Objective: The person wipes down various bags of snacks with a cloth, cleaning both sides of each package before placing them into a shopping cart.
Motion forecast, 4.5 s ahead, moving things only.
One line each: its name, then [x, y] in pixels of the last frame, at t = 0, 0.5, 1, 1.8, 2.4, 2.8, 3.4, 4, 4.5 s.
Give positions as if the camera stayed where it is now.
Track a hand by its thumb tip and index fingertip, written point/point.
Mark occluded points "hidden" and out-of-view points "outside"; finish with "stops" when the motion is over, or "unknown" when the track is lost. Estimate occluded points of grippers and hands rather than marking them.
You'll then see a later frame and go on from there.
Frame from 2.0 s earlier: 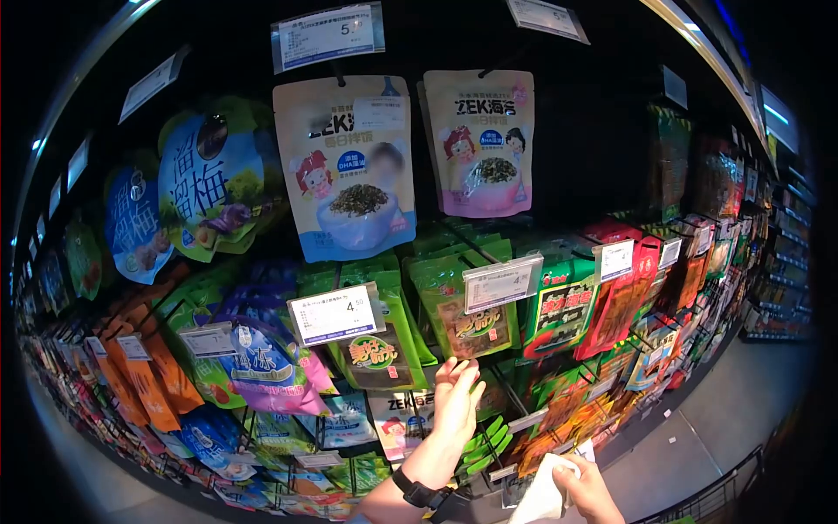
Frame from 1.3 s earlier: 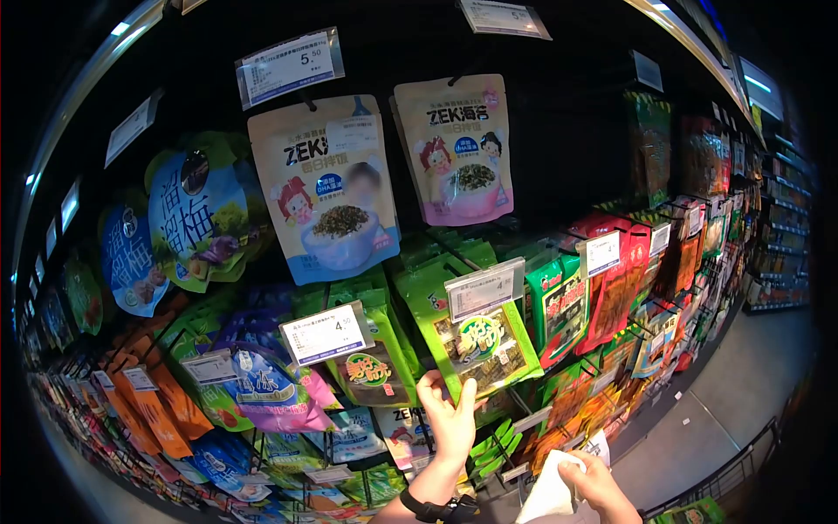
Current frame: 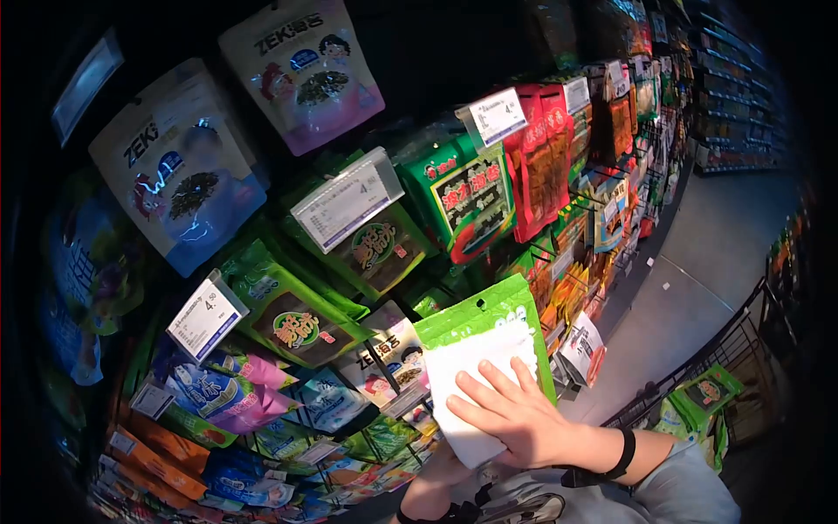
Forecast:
green seaweed snack bag: [487, 351] [479, 382] [463, 357] [458, 362] [491, 361] [499, 354] [510, 355] [491, 358] [517, 394]
white cleaning cloth: [479, 390] [506, 317] [458, 405] [550, 365] [561, 379] [568, 374] [577, 374] [516, 400] [516, 350]
left hand: [495, 445]/[480, 399] [479, 444]/[462, 393] [390, 424]/[447, 382] [435, 419]/[449, 386] [478, 410]/[461, 369] [476, 404]/[449, 361] [476, 412]/[444, 372] [505, 447]/[500, 386] [507, 457]/[513, 405]
right hand: [490, 453]/[452, 400] [540, 351]/[518, 307] [491, 453]/[446, 420] [561, 371]/[542, 361] [543, 391]/[529, 372] [550, 384]/[536, 363] [559, 383]/[545, 364] [527, 441]/[501, 409] [530, 403]/[498, 359]

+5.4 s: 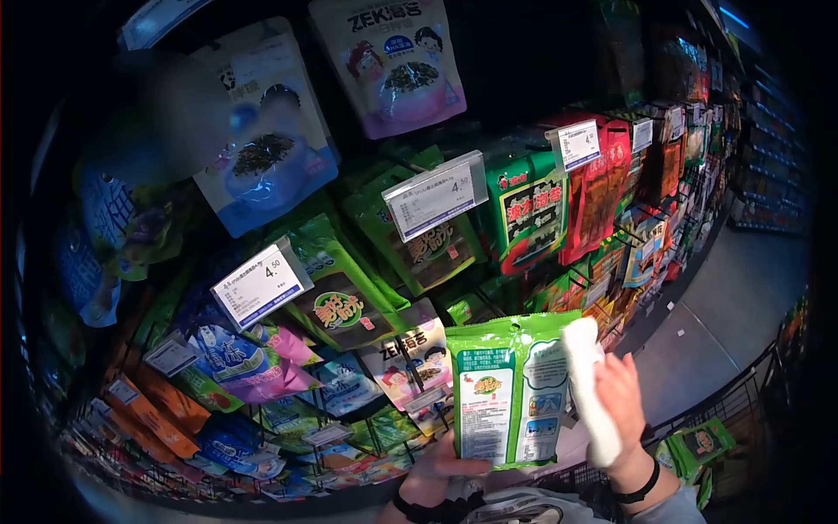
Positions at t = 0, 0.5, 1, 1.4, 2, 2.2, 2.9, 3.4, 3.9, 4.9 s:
green seaweed snack bag: [511, 390] [506, 375] [481, 362] [506, 348] [474, 341] [480, 352] [472, 385] [463, 371] [502, 378] [718, 487]
white cleaning cloth: [589, 390] [516, 415] [548, 411] [565, 363] [506, 369] [511, 369] [534, 369] [485, 421] [597, 406] outside
left hand: [485, 467]/[492, 426] [479, 470]/[490, 427] [483, 397]/[469, 352] [500, 382]/[466, 330] [527, 441]/[493, 380] [519, 450]/[491, 389] [485, 460]/[468, 413] [456, 446]/[443, 413] [478, 433]/[480, 402] [689, 491]/[700, 469]
right hand: [575, 430]/[592, 383] [528, 470]/[496, 434] [589, 409]/[586, 387] [604, 347]/[594, 336] [516, 424]/[508, 383] [520, 415]/[509, 376] [549, 378]/[534, 333] [547, 374]/[542, 340] [607, 411]/[598, 393] [712, 512]/[701, 508]

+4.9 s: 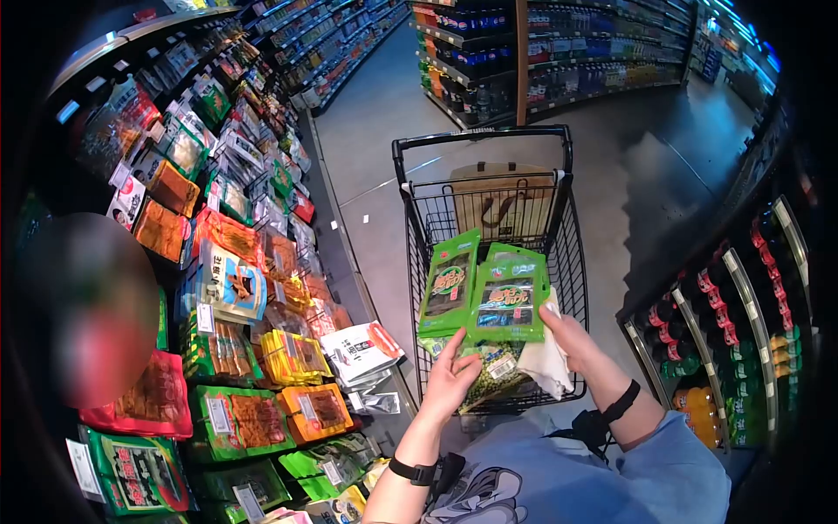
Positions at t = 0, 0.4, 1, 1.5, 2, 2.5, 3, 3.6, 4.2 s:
green seaweed snack bag: [508, 296] [451, 413] stops
white cleaning cloth: [547, 359] [543, 336] outside hidden hidden hidden hidden hidden outside
left hand: [479, 365]/[461, 334] [409, 404]/[391, 374] outside unknown
right hand: [539, 312]/[526, 320] [525, 299]/[528, 291] outside unknown

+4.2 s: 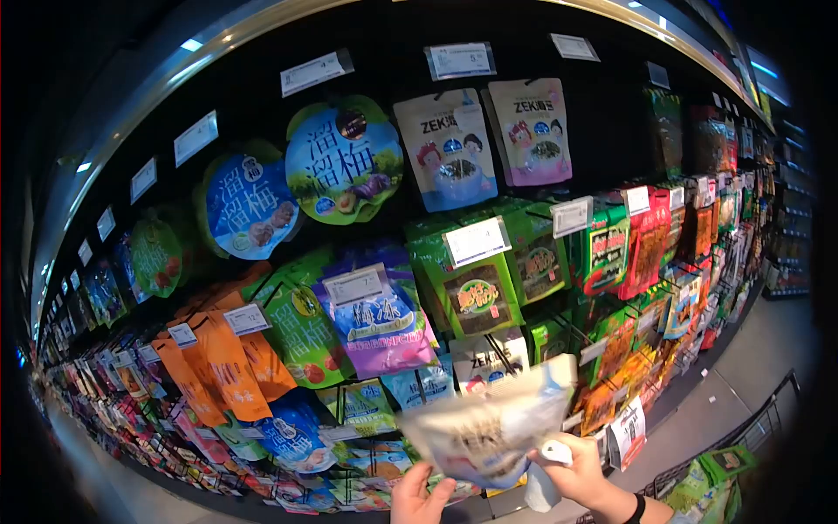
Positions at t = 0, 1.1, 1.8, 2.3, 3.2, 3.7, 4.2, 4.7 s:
white cleaning cloth: [546, 477] [527, 497] [619, 386] [480, 433] [548, 458] [549, 453] [468, 470] [560, 408]
cream and blue ZEK seaweed pouch: [490, 426] [454, 429] [460, 425] [478, 421] [473, 426] [491, 414] [438, 426] [456, 448]
left hand: [450, 480]/[440, 451] [460, 494]/[458, 464] [464, 483]/[459, 455] [480, 494]/[470, 462] [433, 465]/[455, 455] [411, 468]/[421, 444] [465, 515]/[461, 461] [438, 518]/[453, 471]
right hand: [538, 460]/[546, 457] [510, 479]/[507, 473] [637, 406]/[642, 368] [480, 484]/[460, 447] [546, 445]/[528, 437] [545, 433]/[529, 426] [491, 522]/[458, 495] [570, 428]/[558, 399]

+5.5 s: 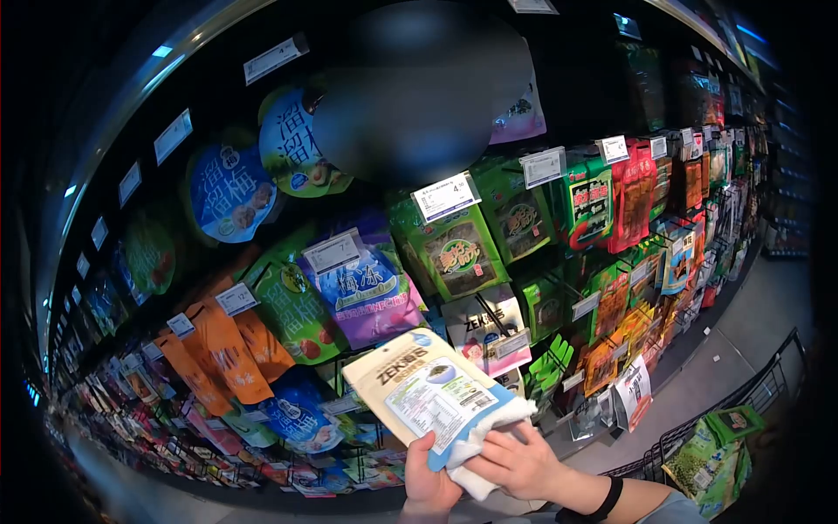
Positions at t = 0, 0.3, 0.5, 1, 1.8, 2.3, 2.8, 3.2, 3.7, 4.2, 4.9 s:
white cleaning cloth: [484, 445] [516, 416] [509, 425] [472, 458] [535, 427] [538, 439] [541, 432] [542, 438] [544, 442] [543, 445] [542, 449]
cream and blue ZEK seaweed pouch: [426, 393] [414, 393] [418, 388] [422, 384] [453, 392] [463, 388] [468, 392] [469, 390] stops
left hand: [430, 435]/[443, 408] [442, 442]/[442, 409] [432, 435]/[449, 414] [429, 432]/[451, 418] [435, 461]/[453, 431] [428, 439]/[447, 423] [434, 429]/[459, 422] [434, 424]/[460, 414] [435, 425]/[456, 409] [434, 426]/[455, 410] [439, 425]/[462, 409]
right hand: [489, 474]/[466, 457] [508, 449]/[494, 419] [504, 453]/[486, 433] [473, 471]/[463, 465] [509, 442]/[509, 424] [518, 434]/[514, 424] [527, 420]/[517, 414] [527, 422]/[517, 416] [527, 433]/[521, 425] [525, 439]/[520, 434] [524, 441]/[526, 443]

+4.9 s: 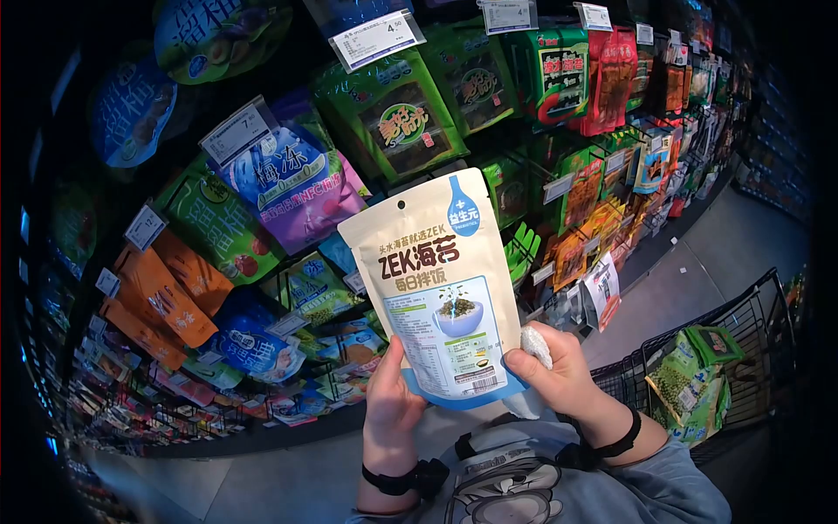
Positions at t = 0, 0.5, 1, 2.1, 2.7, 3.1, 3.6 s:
white cleaning cloth: [532, 367] [531, 361] [526, 347] [523, 350] [520, 349] [526, 341] [531, 339]
left hand: [395, 340]/[422, 314] [387, 344]/[415, 320] [389, 350]/[416, 333] [384, 339]/[408, 319] [383, 337]/[407, 319] [381, 342]/[397, 318] [370, 364]/[398, 369]
right hand: [508, 358]/[509, 358] [508, 352]/[500, 344] [510, 331]/[496, 321] [503, 341]/[492, 332] [501, 339]/[490, 331] [508, 333]/[497, 321] [511, 329]/[503, 326]

